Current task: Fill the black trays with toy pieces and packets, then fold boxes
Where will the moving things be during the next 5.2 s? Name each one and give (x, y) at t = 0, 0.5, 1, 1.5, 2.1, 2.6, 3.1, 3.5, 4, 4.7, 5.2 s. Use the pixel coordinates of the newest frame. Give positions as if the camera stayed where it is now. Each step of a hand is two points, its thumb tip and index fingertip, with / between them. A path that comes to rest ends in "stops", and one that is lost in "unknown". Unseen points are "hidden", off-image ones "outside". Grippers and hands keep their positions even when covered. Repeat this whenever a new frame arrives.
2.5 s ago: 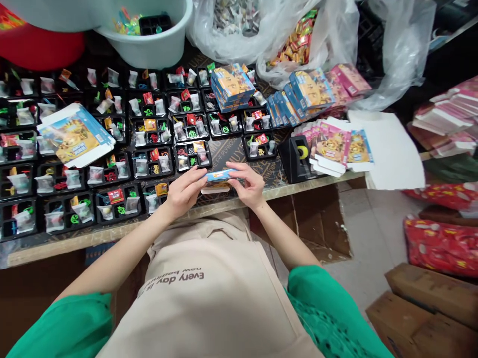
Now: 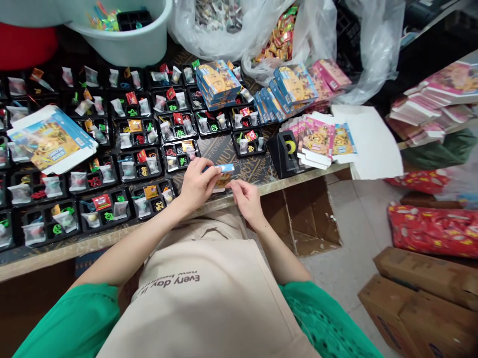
blue and yellow toy box: (222, 177) (219, 194) (210, 193) (213, 179) (205, 185) (208, 181) (202, 183) (204, 183) (203, 184) (231, 179) (232, 185)
black tray of toys and packets: (249, 142) (249, 142) (249, 147) (239, 162) (231, 179) hidden hidden hidden hidden hidden hidden
left hand: (219, 172)/(220, 172) (223, 188)/(219, 177) (221, 208)/(227, 170) (219, 198)/(213, 160) (222, 200)/(218, 160) (227, 196)/(215, 152) (194, 176)/(194, 168) (200, 183)/(199, 183) (201, 182)/(199, 185) (212, 184)/(227, 172) (210, 190)/(229, 179)
right hand: (232, 179)/(226, 185) (241, 187)/(229, 182) (250, 162)/(241, 131) (241, 178)/(232, 144) (228, 194)/(216, 155) (225, 165)/(217, 164) (216, 162)/(216, 156) (224, 167)/(220, 171) (218, 172)/(220, 172) (303, 168)/(303, 166) (306, 175)/(304, 177)

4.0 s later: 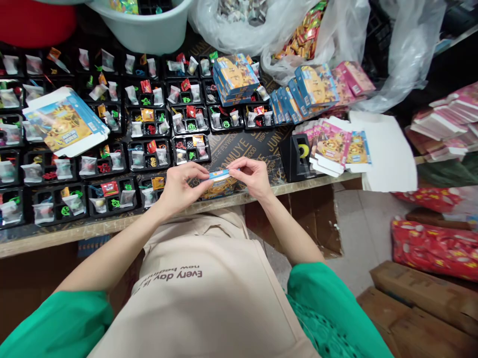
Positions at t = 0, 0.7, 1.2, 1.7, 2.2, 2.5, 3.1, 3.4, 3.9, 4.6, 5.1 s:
blue and yellow toy box: (218, 182) (225, 177) (225, 181) (229, 180) (230, 179) (232, 179) (205, 155) (231, 72) (236, 66) stops
blue and yellow toy box: (63, 122) (63, 122) (63, 122) (63, 122) (63, 122) (63, 122) (63, 122) (63, 122) (64, 120) (189, 166) (197, 171)
left hand: (211, 178)/(209, 181) (221, 182)/(238, 171) (218, 188)/(239, 178) (223, 184)/(236, 174) (220, 182)/(235, 177) (231, 184)/(232, 185) (207, 159)/(183, 133) (143, 130)/(120, 112) (90, 129)/(35, 116) (190, 171)/(185, 162) (204, 190)/(213, 167)
right hand: (229, 170)/(230, 170) (314, 173)/(314, 171) (317, 181)/(315, 183) (301, 183)/(298, 184) (245, 180)/(231, 182) (249, 177)/(230, 195) (202, 182)/(221, 135) (217, 96)/(238, 58) (208, 98)/(226, 66) (191, 162)/(204, 151) (219, 171)/(222, 138)

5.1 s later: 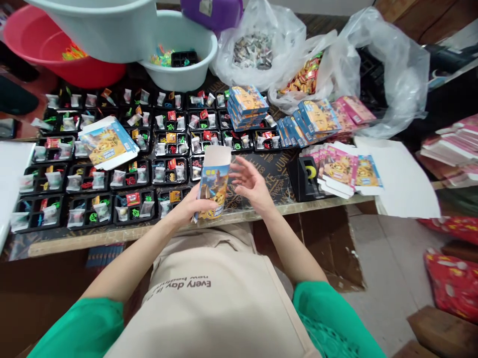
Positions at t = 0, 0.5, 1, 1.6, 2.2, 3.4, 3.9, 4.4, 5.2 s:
blue and yellow toy box: (213, 187) (221, 192) (221, 195) (217, 200) (230, 201) (230, 197) (232, 197) (233, 212) (184, 198)
left hand: (219, 204)/(226, 184) (209, 180)/(216, 180) (210, 184)/(212, 185) (208, 202)/(209, 202) (216, 200)/(236, 193) (221, 197)/(229, 190) (229, 195)/(233, 192) (238, 211)/(236, 197) (185, 213)/(191, 171)
right hand: (233, 188)/(235, 160) (232, 187)/(229, 182) (239, 182)/(234, 184) (228, 197)/(226, 196) (319, 196)/(320, 193) (251, 205)/(239, 198) (237, 200)/(233, 207) (256, 209)/(245, 203) (210, 184)/(204, 157)

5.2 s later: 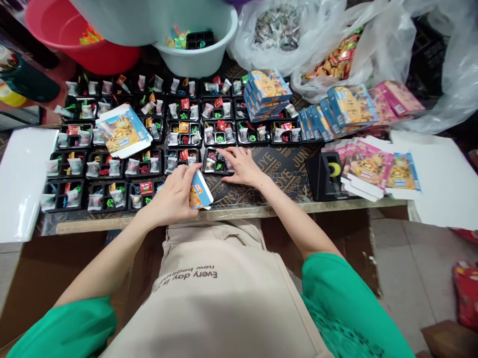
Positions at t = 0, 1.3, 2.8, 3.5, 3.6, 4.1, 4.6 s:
blue and yellow toy box: (196, 191) (230, 182) (241, 191) (241, 193) (242, 193) (250, 191) (249, 191)
black tray of toys and packets: (220, 161) (260, 181) hidden hidden hidden hidden hidden
left hand: (196, 206)/(204, 164) (228, 199)/(250, 156) (233, 182)/(232, 175) (235, 186)/(232, 185) (234, 187)/(232, 188) (243, 190)/(254, 184) (240, 192)/(264, 187)
right hand: (222, 178)/(217, 150) (258, 199)/(252, 160) (258, 175)/(257, 166) (253, 180)/(253, 181) (253, 181)/(254, 182) (288, 192)/(290, 182) (338, 196)/(339, 196)

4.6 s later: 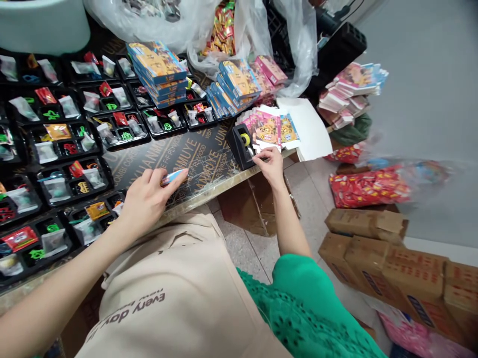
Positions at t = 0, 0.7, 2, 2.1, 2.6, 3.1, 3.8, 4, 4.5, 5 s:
blue and yellow toy box: (174, 181) (173, 178) (144, 141) (115, 103) (110, 86) stops
blue and yellow toy box: outside outside outside outside outside outside (143, 190) (138, 181) (161, 174) (158, 181)
left hand: (163, 187)/(186, 172) (165, 183)/(175, 168) (134, 147)/(116, 133) (117, 114)/(91, 102) (23, 94)/outside outside (143, 202)/(153, 171) (144, 201)/(157, 174) (145, 175)/(150, 171) (138, 177)/(139, 171)
right hand: (253, 158)/(254, 158) (246, 167)/(245, 167) (177, 165)/(177, 150) (177, 165)/(178, 153) (178, 166)/(177, 162) (175, 168)/(174, 164) (138, 171)/(158, 165) (152, 163)/(162, 146) (163, 172)/(167, 165) (175, 162)/(169, 161)

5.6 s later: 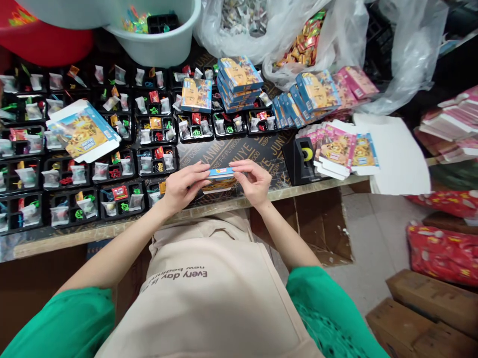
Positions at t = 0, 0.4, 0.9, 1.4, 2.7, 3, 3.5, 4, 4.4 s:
blue and yellow toy box: (220, 179) (223, 181) (230, 183) (228, 184) (230, 188) (235, 192) (118, 185) (148, 193) (190, 187)
black tray of toys and packets: (161, 193) (161, 193) (161, 193) (161, 193) (161, 193) (161, 193) (162, 192) (183, 175) (215, 184)
left hand: (210, 180)/(208, 176) (218, 180)/(217, 180) (216, 184)/(240, 176) (220, 182)/(228, 177) (222, 172)/(222, 175) (246, 208)/(243, 172) (142, 203)/(110, 154) (160, 209)/(151, 163) (198, 203)/(200, 161)
right hand: (234, 172)/(231, 171) (259, 179)/(261, 167) (312, 177)/(311, 177) (313, 186)/(313, 189) (252, 185)/(245, 181) (253, 186)/(245, 177) (182, 201)/(161, 179) (202, 190)/(185, 159) (220, 199)/(205, 166)

